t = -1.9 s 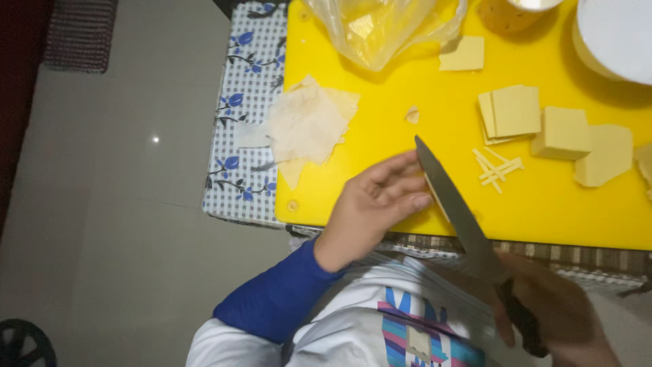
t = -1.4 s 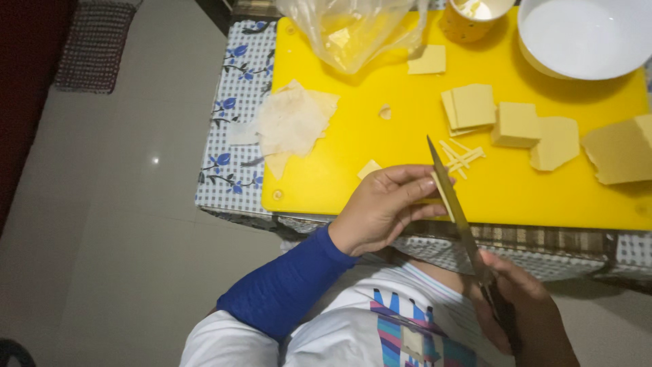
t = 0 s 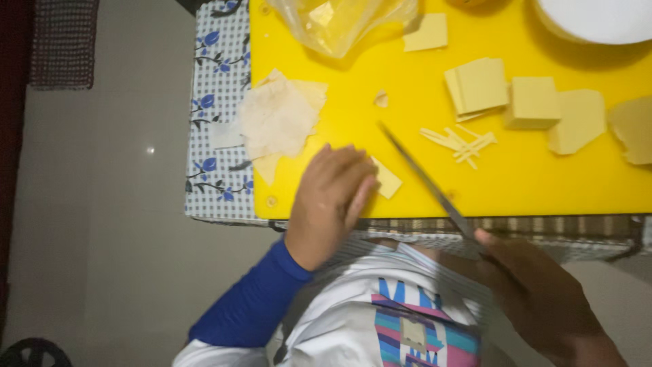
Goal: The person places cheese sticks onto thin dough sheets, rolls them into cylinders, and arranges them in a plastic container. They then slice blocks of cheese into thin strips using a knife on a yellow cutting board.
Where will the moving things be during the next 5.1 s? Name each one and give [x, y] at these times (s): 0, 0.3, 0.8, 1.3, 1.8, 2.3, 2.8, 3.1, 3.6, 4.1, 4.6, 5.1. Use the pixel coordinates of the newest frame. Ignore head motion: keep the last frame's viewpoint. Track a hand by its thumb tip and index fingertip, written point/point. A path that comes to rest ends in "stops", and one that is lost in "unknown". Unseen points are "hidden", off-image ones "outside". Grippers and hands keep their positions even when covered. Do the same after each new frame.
black-handled kitchen knife: [456, 217] [422, 224] [420, 235] [420, 235] [422, 231] [455, 227] [492, 225] [548, 210] [422, 228] [407, 239] [403, 242] [403, 243]
small flat cheese slice: [385, 179] [374, 176] [384, 177] [383, 179] [384, 185] [384, 195] [384, 195] [384, 195] [382, 193] [378, 195] stops
thin cheese strip: hidden hidden hidden hidden [385, 177] [412, 184] [458, 183] [439, 148] stops
left hand: [370, 182]/[370, 165] [376, 194]/[370, 179] [379, 197]/[372, 180] [378, 195]/[371, 176] [378, 196]/[371, 175] [373, 186]/[372, 154] [426, 188]/[442, 171] [431, 145]/[438, 118] [374, 196]/[371, 184] [372, 196]/[369, 182] stops
right hand: [490, 275]/[490, 243] [473, 295]/[453, 253] [463, 298]/[455, 257] [461, 302]/[449, 263] [464, 298]/[451, 255] [468, 253]/[492, 282] [502, 250]/[518, 282] [543, 255]/[546, 234] [472, 296]/[458, 256] [458, 309]/[448, 275] [459, 323]/[447, 287] [459, 319]/[446, 285]

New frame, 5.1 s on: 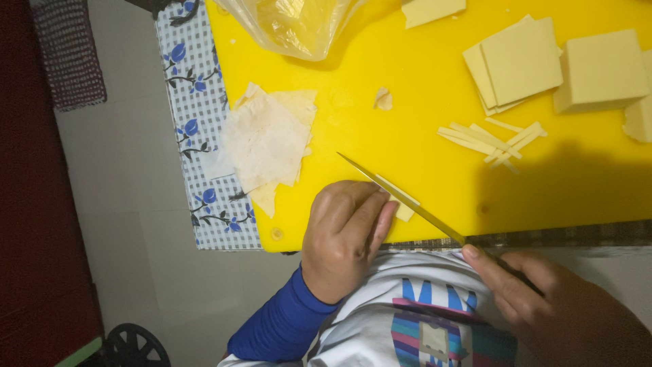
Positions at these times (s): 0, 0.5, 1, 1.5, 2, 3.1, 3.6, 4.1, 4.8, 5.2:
black-handled kitchen knife: [442, 226] [462, 216] [499, 229] [588, 196] [535, 202] [442, 228] [442, 227] [446, 225] [499, 232] [566, 197]
small flat cheese slice: [399, 202] [404, 206] [404, 209] [404, 212] [403, 215] [396, 204] [397, 203] [401, 205] hidden hidden
thin cheese strip: [399, 190] [434, 177] [472, 162] [514, 147] hidden [493, 144] stops
thin cheese strip: hidden hidden hidden hidden hidden hidden hidden [405, 193] [453, 182] [483, 175]
left hand: [392, 207]/[384, 193] [390, 215]/[385, 194] [418, 194]/[426, 180] [491, 149]/[495, 131] [385, 180]/[380, 160] [377, 198]/[373, 188] [378, 197]/[374, 185] [381, 199]/[378, 187] [425, 198]/[433, 177] [465, 167]/[472, 139]
right hand: [518, 309]/[499, 271] [524, 277]/[509, 237] [556, 269]/[529, 251] [639, 263]/[600, 231] [573, 271]/[574, 236] [512, 314]/[503, 277] [502, 311]/[488, 273] [509, 305]/[491, 268] [554, 267]/[523, 253] [621, 260]/[600, 215]

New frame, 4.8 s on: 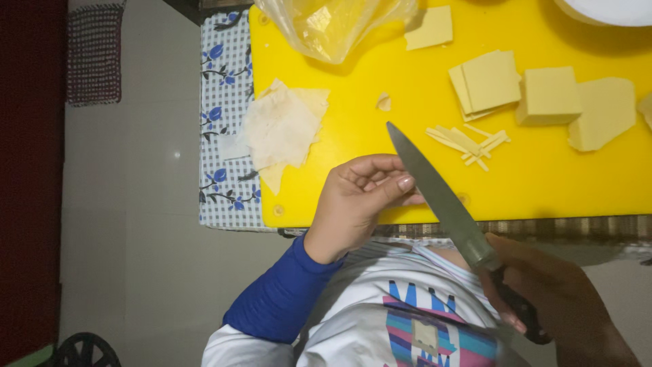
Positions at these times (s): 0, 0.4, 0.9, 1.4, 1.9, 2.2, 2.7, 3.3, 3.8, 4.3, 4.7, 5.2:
black-handled kitchen knife: [466, 234] [521, 207] [473, 217] [422, 230] [422, 235] [422, 234] [423, 235] [431, 233] [429, 232] [434, 231] stops
thin cheese strip: [426, 173] [451, 170] [440, 144] stops
left hand: [402, 182]/[410, 165] [436, 158]/[442, 138] [367, 171]/[364, 159] [363, 192]/[361, 184] stops
right hand: [509, 264]/[485, 256] [562, 260]/[548, 226] [514, 282]/[515, 249] [484, 299]/[461, 257] [481, 305]/[465, 271] [483, 306]/[464, 271] [484, 310]/[468, 271] [478, 300]/[466, 254] [474, 299]/[463, 255] [481, 292]/[464, 249] [488, 291]/[468, 249] [493, 292]/[470, 249]

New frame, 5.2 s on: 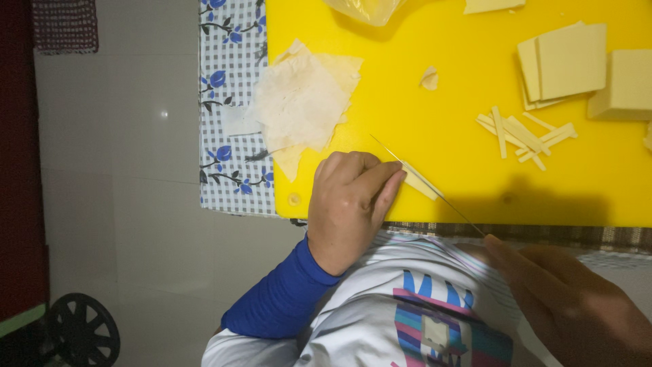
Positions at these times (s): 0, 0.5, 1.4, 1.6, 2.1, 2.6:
black-handled kitchen knife: [465, 217] [462, 216] [557, 197] [588, 194] [630, 180] outside
small flat cheese slice: [419, 183] [419, 183] hidden hidden hidden [434, 181]
thin cheese strip: hidden [425, 178] [525, 163] [567, 155] [627, 145] outside
left hand: [399, 178]/[397, 167] [399, 178]/[397, 168] [485, 179]/[524, 128] [519, 159]/[565, 122] [560, 155]/[605, 128] [447, 115]/[468, 84]
right hand: [521, 289]/[501, 242] [516, 288]/[495, 240] [594, 248]/[596, 241] [608, 254]/[599, 225] [624, 244]/[641, 211] [645, 251]/outside

